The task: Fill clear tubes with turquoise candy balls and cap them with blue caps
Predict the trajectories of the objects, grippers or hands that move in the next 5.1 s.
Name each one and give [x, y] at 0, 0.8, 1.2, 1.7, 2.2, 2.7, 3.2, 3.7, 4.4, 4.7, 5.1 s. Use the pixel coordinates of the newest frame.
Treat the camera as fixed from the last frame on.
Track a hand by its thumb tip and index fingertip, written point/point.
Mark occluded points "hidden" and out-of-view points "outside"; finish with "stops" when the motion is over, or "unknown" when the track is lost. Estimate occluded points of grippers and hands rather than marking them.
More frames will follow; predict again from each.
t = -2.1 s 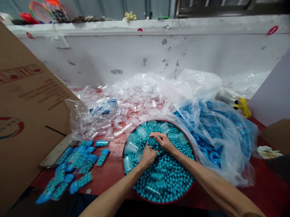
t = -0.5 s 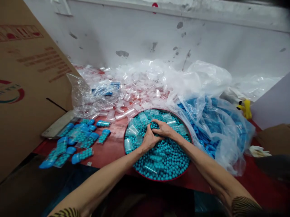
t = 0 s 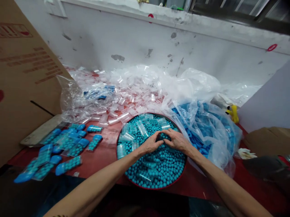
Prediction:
bunch of clear plastic tubes: [162, 139] [167, 151] [170, 147] [163, 148] [163, 148] [163, 148] [163, 148] [163, 148] hidden hidden hidden
bunch of clear plastic tubes: hidden hidden hidden hidden hidden hidden [139, 126] [144, 129] [135, 141] [142, 136] [145, 134]
left hand: [164, 142]/[166, 133] [168, 148]/[172, 146] [167, 146]/[172, 143] [154, 145]/[157, 140] [135, 144]/[140, 143] [140, 131]/[145, 126] [143, 127]/[142, 124] [146, 127]/[147, 125] [131, 151]/[134, 139] [139, 142]/[140, 137] [140, 137]/[142, 134]
right hand: [165, 140]/[160, 132] [165, 155]/[164, 147] [172, 143]/[168, 140] [175, 138]/[174, 135] [158, 131]/[156, 126] [147, 132]/[148, 129] [156, 126]/[154, 121] [149, 129]/[148, 126] [143, 149]/[139, 137] [149, 138]/[145, 129] [152, 135]/[148, 131]

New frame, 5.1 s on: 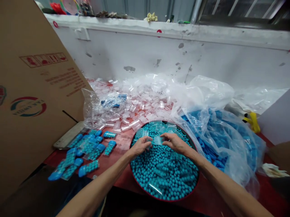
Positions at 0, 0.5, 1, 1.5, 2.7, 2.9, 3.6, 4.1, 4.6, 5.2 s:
bunch of clear plastic tubes: [156, 141] [154, 149] [151, 151] [153, 150] [157, 147] [157, 148] [159, 147] [158, 147] [153, 148] [154, 148]
left hand: [151, 144]/[153, 141] [159, 161]/[161, 148] [152, 157]/[153, 150] [154, 157]/[156, 142] [155, 154]/[159, 144] [154, 153]/[157, 145] [157, 155]/[160, 139] [155, 152]/[156, 142] [151, 153]/[151, 145] [153, 153]/[150, 145]
right hand: [163, 143]/[159, 138] [158, 155]/[156, 150] [156, 140]/[155, 139] [159, 148]/[152, 147] [169, 136]/[169, 133] [169, 134]/[170, 132] [163, 141]/[159, 142] [163, 135]/[158, 135] [156, 129]/[152, 126] [154, 121]/[153, 125]

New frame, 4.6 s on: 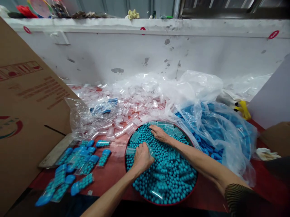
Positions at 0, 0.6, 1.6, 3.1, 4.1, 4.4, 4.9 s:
bunch of clear plastic tubes: [150, 151] [151, 152] [149, 147] [151, 148] [146, 165] [147, 174] [141, 158]
left hand: [148, 157]/[147, 149] [151, 157]/[147, 148] [153, 150]/[144, 141] [156, 150]/[147, 139] [154, 178]/[142, 150] [152, 185]/[149, 159] [136, 156]/[138, 149]
right hand: [151, 132]/[147, 129] [149, 123]/[148, 127] [152, 127]/[147, 132] [149, 151]/[147, 137] [144, 163]/[141, 157] [148, 172]/[145, 167] [143, 152]/[140, 147]

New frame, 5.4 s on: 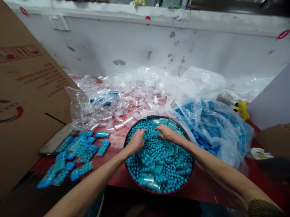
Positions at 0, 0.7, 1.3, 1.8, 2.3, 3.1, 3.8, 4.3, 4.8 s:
bunch of clear plastic tubes: [145, 137] [149, 136] [152, 139] [153, 133] [155, 140] [152, 134] [153, 137] [152, 139] [155, 136]
left hand: [142, 139]/[147, 131] [152, 127]/[152, 126] [150, 143]/[153, 138] [153, 139]/[154, 135] [152, 145]/[155, 139] [151, 141]/[152, 132] [152, 144]/[152, 131] [153, 145]/[150, 135] [155, 142]/[153, 134]
right hand: [160, 135]/[155, 132] [154, 136]/[150, 135] [169, 143]/[170, 137] [159, 133]/[156, 133] [158, 138]/[155, 138] [158, 128]/[155, 129] [155, 131]/[151, 131] [155, 134]/[154, 135] [157, 130]/[154, 131]

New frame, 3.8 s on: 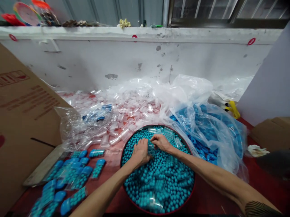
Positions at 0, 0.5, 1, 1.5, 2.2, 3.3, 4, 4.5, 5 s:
bunch of clear plastic tubes: [150, 149] [150, 151] [153, 148] [153, 147] [127, 139] [145, 143] [141, 140] [144, 142] [142, 148]
left hand: [151, 156]/[149, 143] [152, 157]/[148, 147] [153, 154]/[150, 145] [154, 155]/[154, 140] [131, 141]/[127, 132] [147, 153]/[142, 137] [142, 131]/[143, 133] [145, 134]/[145, 136] [148, 149]/[146, 145]
right hand: [152, 142]/[148, 142] [152, 145]/[151, 147] [154, 141]/[151, 142] [153, 140]/[151, 143] [134, 160]/[134, 160] [149, 140]/[146, 138] [144, 149]/[144, 141] [145, 146]/[148, 144] [148, 157]/[150, 157]

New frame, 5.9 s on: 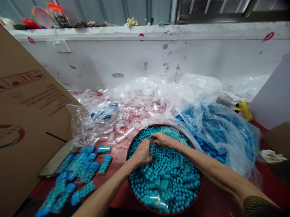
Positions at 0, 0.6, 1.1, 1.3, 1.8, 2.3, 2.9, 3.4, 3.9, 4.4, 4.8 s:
bunch of clear plastic tubes: [151, 149] [145, 148] [144, 149] [144, 149] [146, 148] [149, 145] [150, 143] [152, 143] [150, 144] [151, 150] [151, 157]
right hand: [155, 142]/[150, 141] [149, 134]/[146, 134] [155, 130]/[154, 133] [156, 127]/[154, 130] [156, 127]/[152, 131] unknown

